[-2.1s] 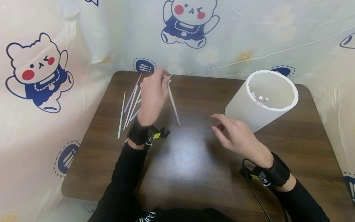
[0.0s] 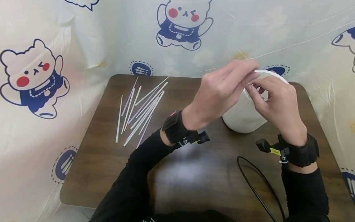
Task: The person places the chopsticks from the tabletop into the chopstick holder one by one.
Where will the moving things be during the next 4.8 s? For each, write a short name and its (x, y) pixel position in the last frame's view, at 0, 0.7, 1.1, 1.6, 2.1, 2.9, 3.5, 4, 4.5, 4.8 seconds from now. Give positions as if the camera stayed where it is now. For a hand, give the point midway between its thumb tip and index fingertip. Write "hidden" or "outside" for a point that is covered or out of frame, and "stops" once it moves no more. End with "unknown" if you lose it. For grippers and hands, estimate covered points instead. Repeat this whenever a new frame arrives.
purple chopstick: (144, 131) (144, 131) (144, 131) (144, 131) (144, 131) (141, 140) (138, 122) (161, 100) (202, 121) (216, 121)
left hand: (258, 71) (255, 84) (252, 90) (214, 94) (143, 137) (125, 170) (113, 133) (141, 107) (192, 127) (208, 128)
right hand: (252, 86) (264, 91) (261, 99) (243, 108) (217, 122) (215, 125) (217, 122) (217, 115) (216, 122) (226, 121)

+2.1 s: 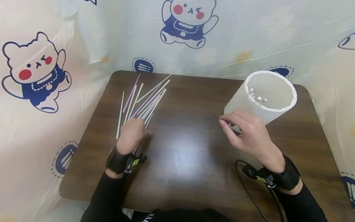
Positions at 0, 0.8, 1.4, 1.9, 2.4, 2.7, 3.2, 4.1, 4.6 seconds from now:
purple chopstick: (148, 123) (141, 140) (138, 122) (159, 105) (206, 124) (220, 123) (255, 83) (252, 83) hidden
left hand: (145, 135) (125, 167) (115, 130) (144, 104) (196, 127) (213, 128) (250, 85) (261, 71) (252, 81)
right hand: (220, 122) (217, 125) (219, 122) (220, 115) (219, 122) (230, 121) (256, 81) (264, 86) (270, 91)

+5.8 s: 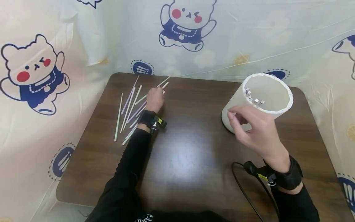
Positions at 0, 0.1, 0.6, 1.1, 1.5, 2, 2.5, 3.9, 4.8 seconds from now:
off-white chopstick: hidden hidden (170, 96) (171, 94) (198, 95) (219, 124) (227, 112) (252, 88) hidden
left hand: (161, 95) (162, 96) (168, 94) (179, 65) (199, 80) (219, 120) (223, 112) (250, 81) (214, 88)
right hand: (229, 116) (225, 119) (220, 124) (220, 121) (218, 116) (217, 129) (231, 111) (269, 86) (272, 90)

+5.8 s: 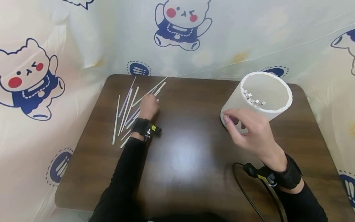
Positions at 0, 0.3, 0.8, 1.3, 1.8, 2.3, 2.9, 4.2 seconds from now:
pale pink chopstick: hidden hidden (156, 68) (189, 100) (207, 129) (249, 90) (258, 78) hidden
left hand: (155, 103) (154, 94) (155, 67) (175, 83) (200, 134) (243, 97) (266, 65) (248, 87)
right hand: (225, 119) (225, 121) (224, 123) (215, 118) (215, 134) (248, 87) (254, 82) (271, 88)

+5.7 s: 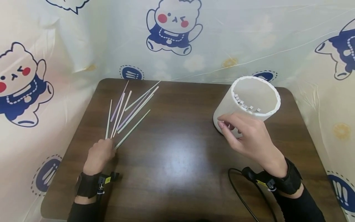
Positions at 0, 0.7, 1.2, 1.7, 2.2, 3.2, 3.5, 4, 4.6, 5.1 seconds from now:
mint green chopstick: (130, 133) (128, 116) (143, 110) (184, 140) (202, 147) (240, 88) hidden hidden hidden hidden
left hand: (111, 153) (107, 122) (124, 115) (166, 143) (181, 153) (247, 74) (247, 85) (242, 95) (157, 90) (125, 130)
right hand: (219, 125) (221, 123) (218, 119) (202, 132) (205, 137) (241, 88) (247, 87) (257, 90) (242, 101) (226, 116)

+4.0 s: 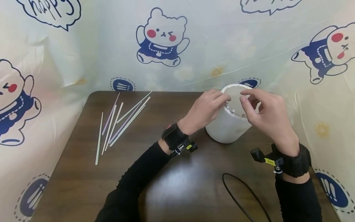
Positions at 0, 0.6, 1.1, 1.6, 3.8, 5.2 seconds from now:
mint green chopstick: (128, 125) (128, 125) (128, 125) (126, 122) (196, 141) (225, 92)
left hand: (229, 101) (148, 99) (117, 141) (108, 143) (170, 175) (228, 83)
right hand: (242, 96) (229, 106) (215, 121) (214, 123) (213, 126) (228, 92)

